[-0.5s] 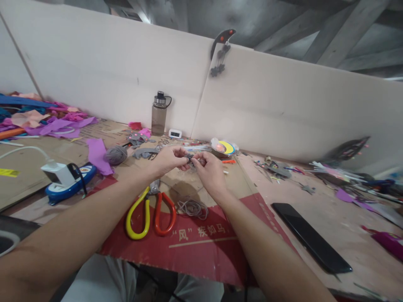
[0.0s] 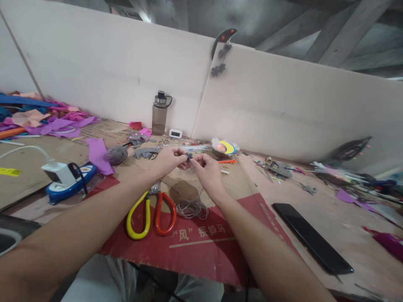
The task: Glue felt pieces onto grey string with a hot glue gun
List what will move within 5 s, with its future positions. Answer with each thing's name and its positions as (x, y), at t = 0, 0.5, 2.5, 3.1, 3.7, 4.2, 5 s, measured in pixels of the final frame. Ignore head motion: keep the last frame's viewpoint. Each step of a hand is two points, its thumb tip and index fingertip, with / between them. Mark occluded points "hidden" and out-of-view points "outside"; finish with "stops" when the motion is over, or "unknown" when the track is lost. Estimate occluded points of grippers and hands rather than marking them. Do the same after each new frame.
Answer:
blue hot glue gun: hidden (210, 167) (198, 147) (198, 147) (200, 157) (201, 163) hidden
small grey felt piece: (190, 156) (170, 142) (173, 142) (174, 143) (173, 142) (180, 142) (191, 152)
left hand: (188, 158)/(188, 158) (171, 140)/(171, 142) (174, 141)/(172, 145) (175, 141)/(172, 147) (173, 141)/(171, 145) (179, 144)/(177, 146) (190, 154)/(188, 153)
right hand: (193, 159)/(192, 162) (185, 164)/(180, 168) (196, 158)/(196, 151) (195, 159)/(196, 152) unknown

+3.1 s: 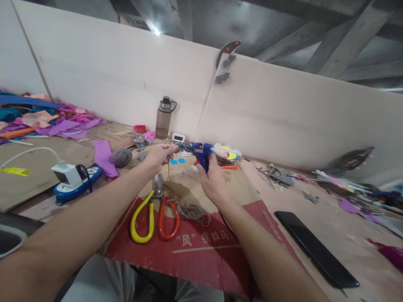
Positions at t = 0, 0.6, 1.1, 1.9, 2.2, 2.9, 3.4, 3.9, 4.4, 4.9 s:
blue hot glue gun: (202, 153) (204, 162) (205, 168) hidden hidden hidden hidden hidden hidden hidden
small grey felt piece: (178, 148) (178, 146) (184, 146) (196, 157) (196, 158) (198, 158) (198, 160) (199, 160) (195, 160) (195, 158)
left hand: (179, 146)/(177, 151) (178, 145)/(175, 149) (184, 149)/(181, 150) (194, 159)/(192, 158) (193, 160)/(191, 159) (198, 161)/(192, 162) (199, 163)/(195, 162) (198, 164)/(197, 164) (193, 163)/(193, 165) (192, 160)/(191, 161)

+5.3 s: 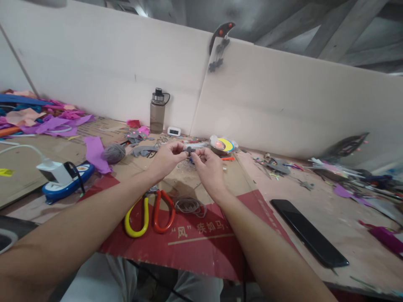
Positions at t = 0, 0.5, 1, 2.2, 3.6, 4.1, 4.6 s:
small grey felt piece: (190, 150) (191, 152) (191, 153) (189, 151) (188, 152) (160, 129) (156, 131)
left hand: (188, 154)/(186, 154) (189, 155)/(188, 153) (190, 157)/(189, 158) (188, 155)/(185, 158) (186, 154)/(187, 157) (161, 131)/(161, 133) (156, 132)/(157, 133)
right hand: (194, 154)/(194, 157) (194, 153)/(194, 157) (194, 154)/(195, 156) (191, 155)/(193, 160) (190, 156)/(190, 160) (189, 156)/(188, 162) (188, 161)/(190, 151)

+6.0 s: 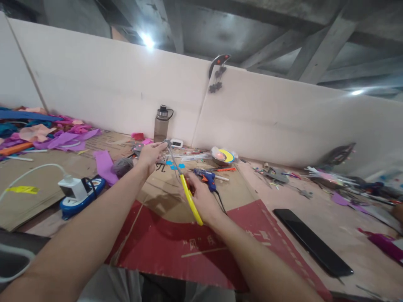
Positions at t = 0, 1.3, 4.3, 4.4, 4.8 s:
blue hot glue gun: (207, 177) (207, 177) (223, 150) (227, 149) (222, 162)
scissors with yellow and red handles: hidden (192, 180) (183, 209) stops
small grey felt piece: hidden (179, 151) (183, 153) (183, 153) (187, 160)

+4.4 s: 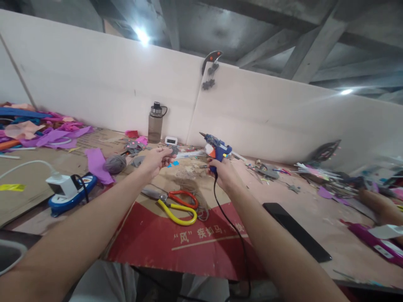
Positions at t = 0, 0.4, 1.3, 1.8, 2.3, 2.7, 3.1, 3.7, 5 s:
blue hot glue gun: (217, 146) (211, 159) (203, 164) stops
right hand: (210, 161)/(209, 157) (204, 169)/(202, 166) (200, 172)/(199, 166) stops

